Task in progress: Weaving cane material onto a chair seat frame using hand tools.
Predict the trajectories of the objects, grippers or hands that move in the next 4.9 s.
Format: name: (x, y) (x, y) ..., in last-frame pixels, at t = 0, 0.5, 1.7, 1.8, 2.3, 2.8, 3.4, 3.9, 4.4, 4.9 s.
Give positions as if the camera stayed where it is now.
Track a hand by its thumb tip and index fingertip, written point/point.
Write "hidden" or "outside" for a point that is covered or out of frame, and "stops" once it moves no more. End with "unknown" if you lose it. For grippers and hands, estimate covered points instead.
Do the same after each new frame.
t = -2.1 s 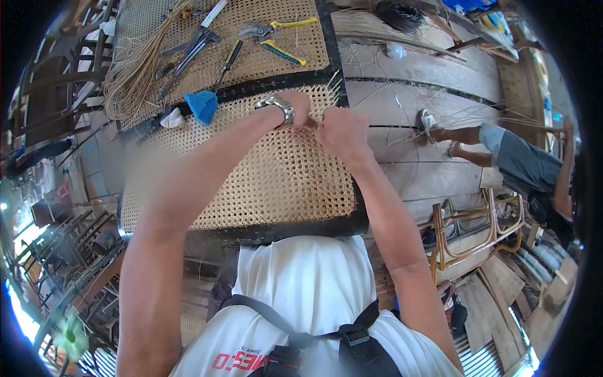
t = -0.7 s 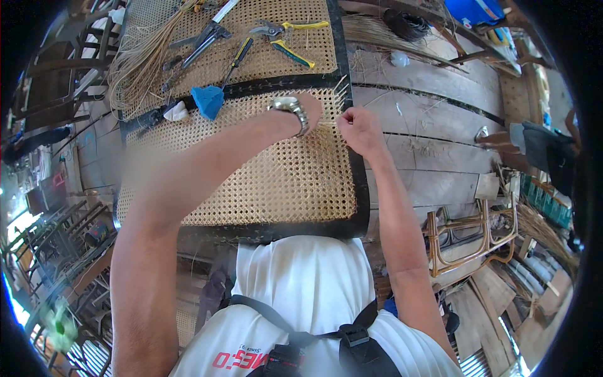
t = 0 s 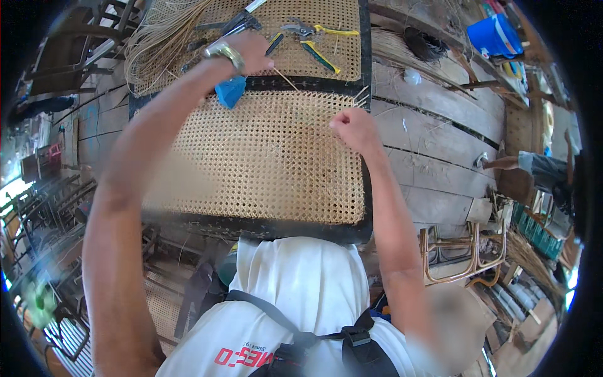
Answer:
flat metal tweezers: hidden (318, 117) hidden hidden (315, 113) (322, 114) (315, 110) (310, 107) hidden hidden
long cane strand: (285, 79) (337, 119) (290, 75) (300, 70) (329, 118) (326, 113) (292, 79) (323, 109) (319, 110) (291, 77)
left hand: (276, 67)/(258, 60) (314, 109)/(308, 108) (280, 59)/(263, 55) (284, 52)/(264, 46) (301, 109)/(302, 103) (315, 111)/(308, 111) (278, 57)/(264, 49) (303, 103)/(297, 100) (312, 109)/(305, 109) (279, 59)/(261, 53)
right hand: (330, 123)/(336, 125) (349, 118)/(353, 123) (329, 120)/(334, 122) (320, 104)/(325, 105) (344, 116)/(347, 122) (330, 115)/(335, 119) (323, 107)/(326, 108) (336, 111)/(339, 115) (329, 109)/(333, 115) (321, 108)/(327, 109)

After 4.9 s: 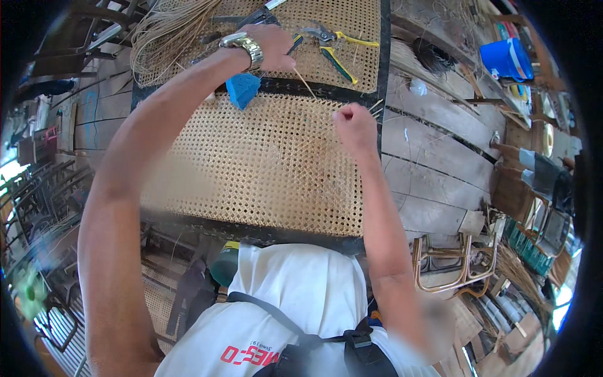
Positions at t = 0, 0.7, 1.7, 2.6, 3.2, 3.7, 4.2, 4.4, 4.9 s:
long cane strand: (305, 83) (336, 112) (321, 83) (321, 109) (324, 86) (328, 102) (320, 101) (319, 101) (312, 97)
left hand: (295, 63)/(277, 54) (313, 107)/(310, 101) (315, 74)/(296, 70) (318, 103)/(302, 110) (301, 84)/(293, 83) (314, 95)/(312, 88) (311, 101)/(305, 95) (310, 101)/(298, 98) (311, 87)/(305, 72)
right hand: (333, 117)/(338, 117) (343, 114)/(346, 118) (329, 91)/(328, 94) (324, 112)/(328, 113) (333, 89)/(333, 90) (331, 106)/(337, 107) (329, 105)/(331, 105) (324, 105)/(325, 106) (363, 142)/(375, 132)

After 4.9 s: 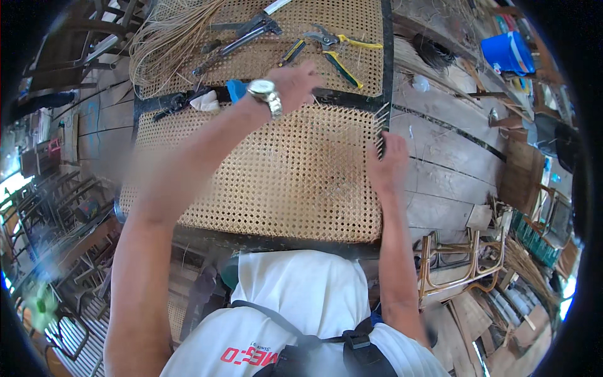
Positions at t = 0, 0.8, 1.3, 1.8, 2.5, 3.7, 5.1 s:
yellow-handled pruning shears: (335, 45) (335, 45) (335, 45) (362, 81) (333, 122) (347, 47) (347, 47)
flat metal tweezers: hidden (290, 76) (300, 82) (310, 89) (307, 88) (315, 89) (296, 96)
long cane strand: (318, 103) (389, 185) (314, 95) (320, 104) (315, 101) (321, 106) (309, 113)
left hand: (316, 93)/(309, 77) (295, 86)/(278, 86) (300, 92)/(296, 84) (314, 95)/(301, 100) (312, 95)/(300, 101) (315, 102)/(308, 100) (305, 107)/(291, 111)
right hand: (371, 146)/(382, 136) (408, 211)/(410, 215) (332, 65)/(360, 28) (359, 87)/(359, 84) (337, 122)/(333, 130) (326, 106)/(327, 104) (321, 101)/(334, 103)

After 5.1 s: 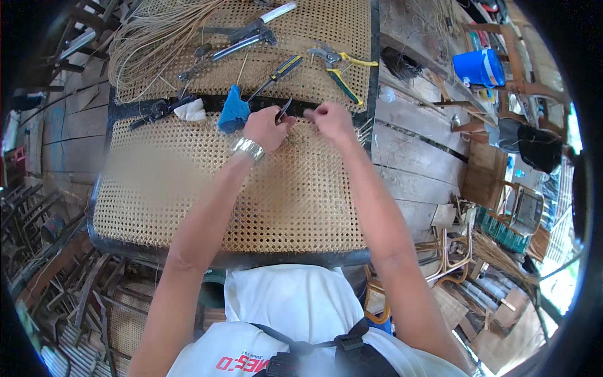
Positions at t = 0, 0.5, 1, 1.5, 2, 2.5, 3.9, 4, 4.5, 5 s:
yellow-handled pruning shears: (337, 63) (337, 63) (413, 180) (392, 217) (392, 210) (386, 214) (320, 68) stops
flat metal tweezers: (285, 108) (319, 142) (359, 135) hidden hidden hidden (357, 173) (358, 173) (343, 163) (345, 160)
long cane strand: (295, 125) (371, 189) (371, 189) (368, 188) (367, 185) (363, 184) hidden hidden hidden hidden
curved length of cane: hidden hidden hidden hidden (397, 200) hidden (367, 165) (367, 169) (362, 172) (357, 164)
left hand: (294, 120)/(279, 123) (303, 144)/(314, 135) (350, 137)/(342, 135) (377, 205)/(380, 204) (386, 201)/(386, 197) (397, 194)/(395, 192) (356, 179)/(354, 171) (358, 172)/(356, 167) (349, 169)/(345, 168) (352, 168)/(347, 167)
right hand: (308, 114)/(319, 116) (339, 83)/(353, 50) (423, 181)/(403, 193) (399, 222)/(387, 231) (397, 211)/(388, 227) (387, 230)/(385, 232) (378, 181)/(372, 175) (372, 178)/(368, 169) (366, 181)/(365, 178) (364, 182)/(364, 179)

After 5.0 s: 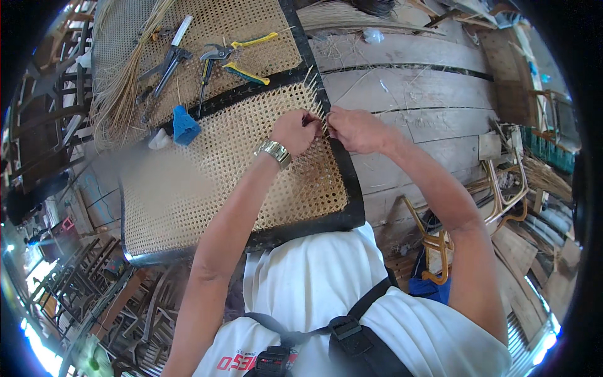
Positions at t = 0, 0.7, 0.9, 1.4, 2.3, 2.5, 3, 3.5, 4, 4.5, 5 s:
flat metal tweezers: (307, 120) hidden hidden hidden hidden hidden hidden (325, 110) (350, 118) (342, 136) (346, 141)
curved length of cane: (324, 119) (330, 104) (334, 123) (310, 133) (359, 117) (361, 114) (356, 99) (362, 86) (365, 99) (339, 116) (349, 111)
left hand: (316, 125)/(315, 126) (325, 133)/(320, 129) (321, 129)/(322, 125) (322, 132)/(324, 129) (325, 131)/(320, 128) (322, 134)/(317, 129) (321, 133)/(317, 125) (328, 123)/(323, 120) (341, 103)/(348, 106) (323, 134)/(326, 125) (321, 131)/(319, 127)
right hand: (340, 135)/(339, 131) (341, 137)/(343, 131) (337, 139)/(339, 136) (337, 139)/(340, 138) (359, 154)/(357, 152) (359, 151)/(357, 147) (347, 130)/(344, 130) (353, 125)/(352, 129) (355, 132)/(347, 140) (353, 146)/(350, 140) (354, 148)/(353, 141)

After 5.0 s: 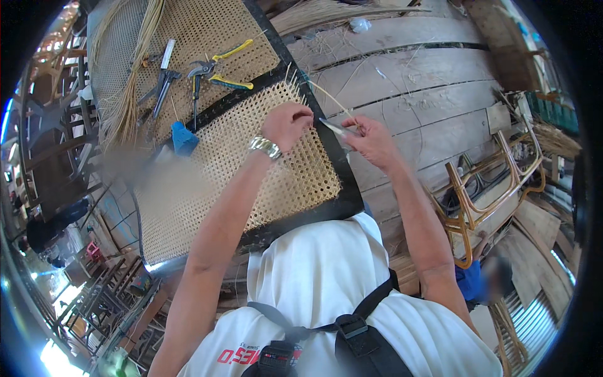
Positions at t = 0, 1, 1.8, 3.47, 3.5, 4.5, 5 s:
flat metal tweezers: (335, 129) (367, 114) (366, 133) (364, 137) (364, 135) (279, 98) (210, 108)
curved length of cane: (333, 99) (354, 83) (362, 105) (362, 108) (362, 106) (267, 85) hidden
left hand: (310, 123)/(308, 120) (307, 129)/(308, 124) (307, 132)/(307, 125) (309, 126)/(305, 125) (310, 126)/(305, 127) (328, 143)/(314, 127) (332, 138)/(321, 115)
right hand: (344, 134)/(343, 127) (369, 123)/(367, 113) (368, 140)/(367, 131) (366, 144)/(364, 135) (366, 144)/(364, 134) (291, 95)/(294, 95) (200, 92)/(217, 89)

